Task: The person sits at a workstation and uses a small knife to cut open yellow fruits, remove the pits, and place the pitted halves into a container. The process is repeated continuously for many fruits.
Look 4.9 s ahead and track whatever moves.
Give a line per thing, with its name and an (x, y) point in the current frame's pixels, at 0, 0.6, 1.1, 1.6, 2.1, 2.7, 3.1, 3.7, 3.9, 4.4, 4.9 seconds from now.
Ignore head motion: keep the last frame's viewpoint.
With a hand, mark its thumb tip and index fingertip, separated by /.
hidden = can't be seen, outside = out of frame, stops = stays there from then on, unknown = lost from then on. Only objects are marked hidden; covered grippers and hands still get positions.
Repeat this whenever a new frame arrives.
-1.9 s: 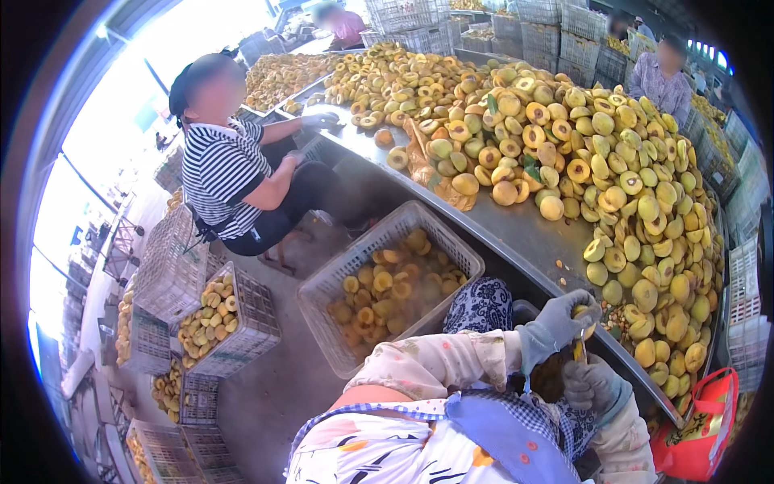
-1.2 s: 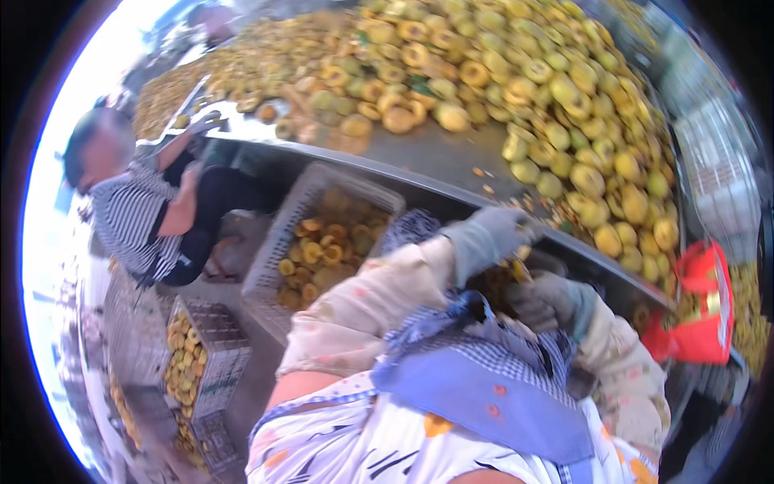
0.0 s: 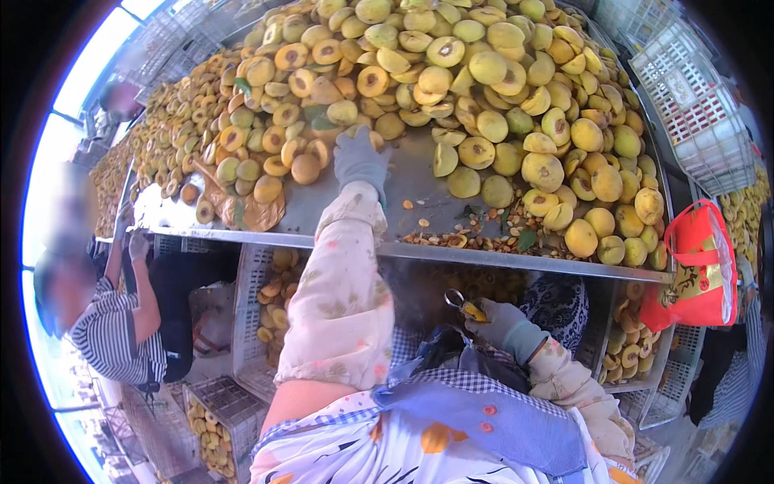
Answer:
yellow-handled pitting knife: (468, 309) (464, 299) (494, 261) (467, 297) (458, 302) (457, 301) (459, 320) (460, 307) (456, 298) (455, 294) (458, 291)
yellow peach half: (370, 140) (399, 161) (472, 288) (439, 283) (448, 309) (442, 285) (448, 280) (455, 276) (444, 285) (445, 275) (452, 276)
left hand: (385, 150)/(366, 133) (406, 178)/(389, 152) (455, 274)/(463, 244) (405, 255)/(441, 250) (455, 313)/(447, 285) (426, 269)/(437, 251) (442, 271)/(444, 253) (453, 262)/(453, 247) (451, 253)/(458, 261) (423, 250)/(443, 251) (451, 257)/(450, 250)
right hand: (468, 324)/(479, 307) (460, 325)/(463, 308) (478, 284)/(490, 251) (468, 321)/(482, 298) (467, 325)/(479, 304) (457, 329)/(468, 301) (454, 353)/(462, 352) (452, 333)/(455, 337) (450, 324)/(449, 325) (461, 319)/(468, 304) (467, 320)/(472, 303)

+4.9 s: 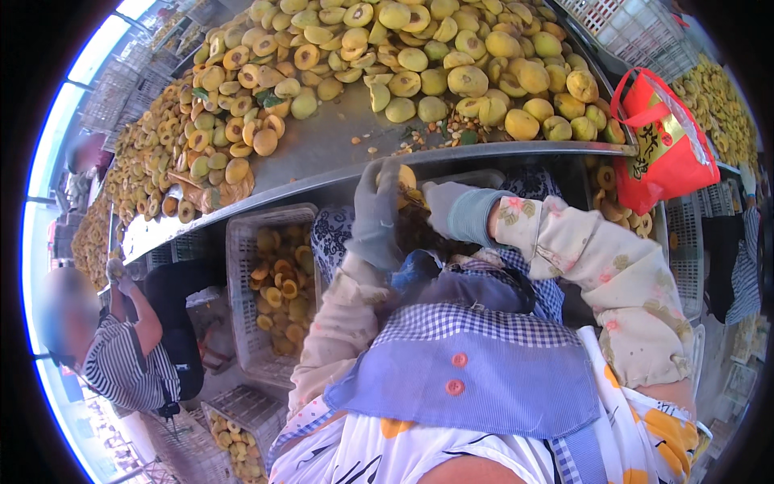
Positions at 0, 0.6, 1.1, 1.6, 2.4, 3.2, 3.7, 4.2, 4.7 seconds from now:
yellow-handled pitting knife: (415, 196) (407, 199) (453, 212) (453, 201) (406, 210) (452, 206) (449, 172) (422, 163) (420, 187)
yellow peach half: (405, 184) (382, 163) hidden hidden hidden hidden hidden hidden hidden
yellow-green peach half: (400, 110) (400, 110) (400, 110) (380, 113) (388, 184) hidden hidden hidden hidden
yellow-green peach half: (380, 97) (380, 97) (380, 97) (380, 97) (380, 97) (380, 97) (362, 108) (387, 155) (396, 169)
left hand: (395, 161)/(398, 164) (359, 145)/(368, 150) (317, 192)/(310, 178) (376, 101)/(382, 103) (371, 160)/(375, 159) (338, 127)/(333, 109) (352, 98)/(367, 102) (357, 141)/(376, 131) (366, 155)/(374, 148)
right hand: (432, 220)/(434, 207) (415, 227)/(413, 223) (458, 230)/(464, 219) (455, 218)/(460, 206) (409, 242)/(403, 236) (453, 221)/(457, 201) (446, 187)/(452, 169) (429, 186)/(437, 159) (430, 211)/(435, 184)

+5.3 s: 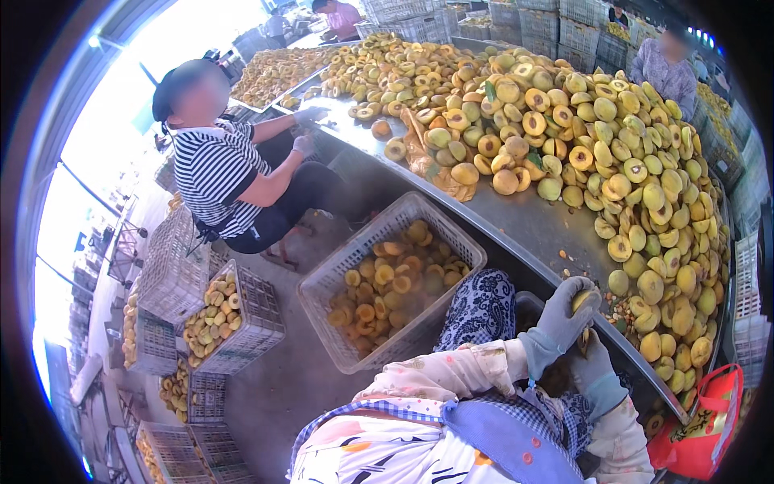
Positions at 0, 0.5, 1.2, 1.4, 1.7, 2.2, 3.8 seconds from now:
yellow-handled pitting knife: (584, 339) (585, 346) (581, 355) (584, 347) (582, 353) (562, 324) (592, 316)
yellow-green peach half: (584, 302) (584, 312) (574, 342) (589, 327) (577, 341) (577, 305) hidden
yellow peach half: (602, 225) (602, 225) (602, 225) (602, 225) (602, 225) (602, 225) (612, 251)
left hand: (596, 300)/(592, 291) (598, 320)/(600, 308) (596, 339)/(593, 330) (602, 317)/(602, 317) (599, 336)/(599, 332) (582, 267)/(585, 284) (590, 218)/(600, 234)
right hand: (570, 348)/(577, 327) (575, 368)/(578, 366) (580, 373)/(584, 372) (585, 366)/(590, 365) (580, 367)/(588, 370) (550, 335)/(555, 327) (605, 341)/(615, 325)

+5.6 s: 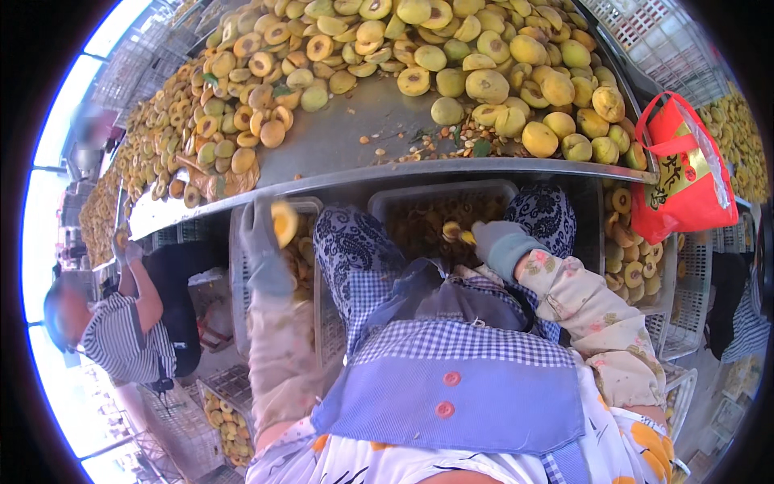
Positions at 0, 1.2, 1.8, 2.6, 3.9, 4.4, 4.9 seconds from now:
yellow-handled pitting knife: (463, 236) (417, 181) (412, 192) (415, 224) (455, 198) (432, 190) (434, 211)
yellow-green peach half: (447, 111) (383, 165) (382, 173) (404, 191) hidden hidden hidden
yellow peach half: (414, 81) (414, 81) (414, 81) (414, 81) (375, 113) (393, 180) (401, 199)
left hand: (276, 206)/(274, 196) (352, 151)/(382, 141) (345, 155)/(372, 148) (388, 171)/(403, 172) (332, 99)/(368, 96) (356, 147)/(392, 146) (375, 160)/(404, 166)
right hand: (474, 247)/(481, 232) (419, 204)/(430, 172) (416, 220)/(428, 181) (412, 259)/(433, 260) (455, 214)/(460, 193) (436, 214)/(446, 184) (440, 234)/(451, 210)

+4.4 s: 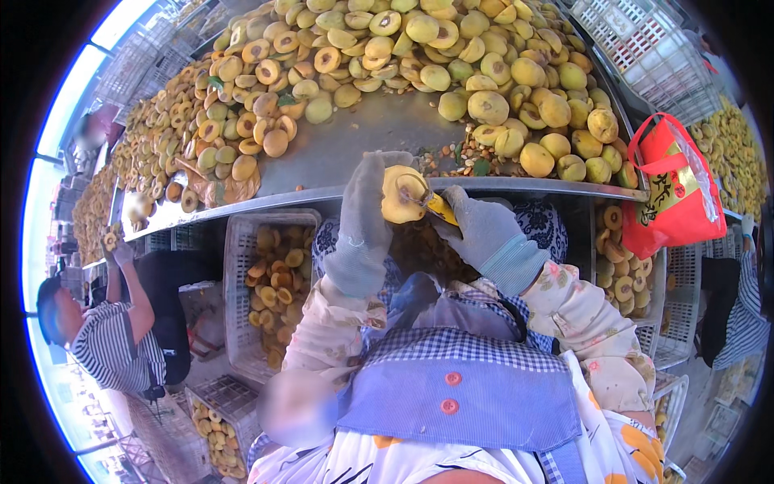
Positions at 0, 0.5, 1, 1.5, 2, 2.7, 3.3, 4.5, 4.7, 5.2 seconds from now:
yellow-handled pitting knife: (438, 206) (437, 226) (442, 219) (452, 213) (449, 235) (440, 232) (443, 252) (439, 228) (419, 225) (454, 250)
yellow peach half: (404, 194) (412, 214) (416, 208) (424, 205) (439, 224) (411, 205) (416, 231) (431, 201) (403, 196) hidden
left hand: (369, 159)/(402, 161) (387, 174)/(414, 181) (384, 174)/(410, 171) (386, 170)/(415, 168) (414, 185)/(435, 187) (422, 193)/(415, 179) (437, 221)/(446, 209) (411, 167)/(429, 175) (371, 162)/(408, 173) (297, 213)/(290, 199)
right hand: (440, 229)/(451, 201) (443, 248)/(454, 226) (446, 239)/(458, 218) (453, 235)/(468, 213) (456, 257)/(466, 234) (439, 260)/(444, 238) (448, 276)/(444, 278) (442, 257)/(453, 260) (424, 248)/(422, 223) (463, 264)/(469, 254)

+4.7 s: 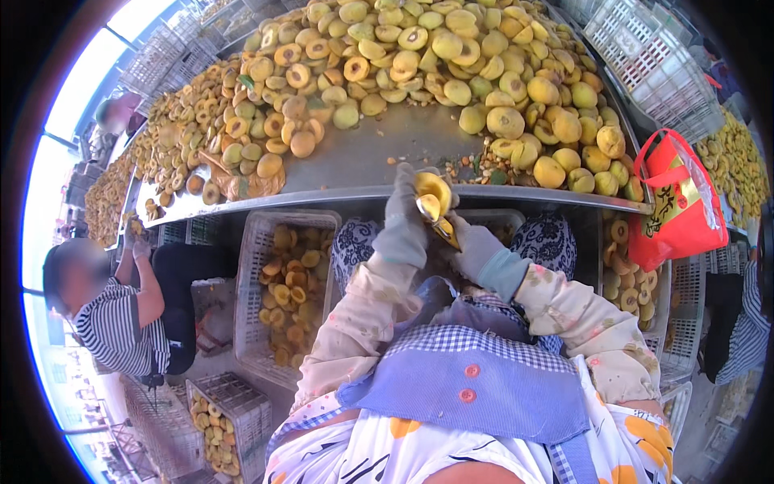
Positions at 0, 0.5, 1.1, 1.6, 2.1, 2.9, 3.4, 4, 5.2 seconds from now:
yellow-handled pitting knife: (441, 225) (471, 254) (486, 207) (461, 206) (453, 217) (462, 224) (460, 232) (476, 251) (466, 205)
yellow-green peach half: (473, 120) (473, 120) (437, 140) (442, 187) (439, 190) (455, 202) (453, 207) hidden hidden
yellow peach half: (524, 154) (524, 154) (524, 154) (524, 154) (524, 154) (524, 154) (524, 154) (524, 154) (446, 188)
left hand: (403, 162)/(435, 175) (324, 207)/(318, 193) (412, 118)/(441, 124) (416, 158)/(445, 165) (424, 174)/(431, 169) (434, 165)/(458, 183) (442, 173)/(454, 180) (289, 234)/(285, 231) (407, 156)/(442, 160)
right hand: (445, 246)/(444, 224) (479, 267)/(485, 259) (482, 222)/(487, 200) (469, 225)/(479, 207) (458, 236)/(467, 218) (460, 256)/(466, 258) (451, 259)/(457, 261) (480, 264)/(487, 249) (467, 222)/(481, 205)

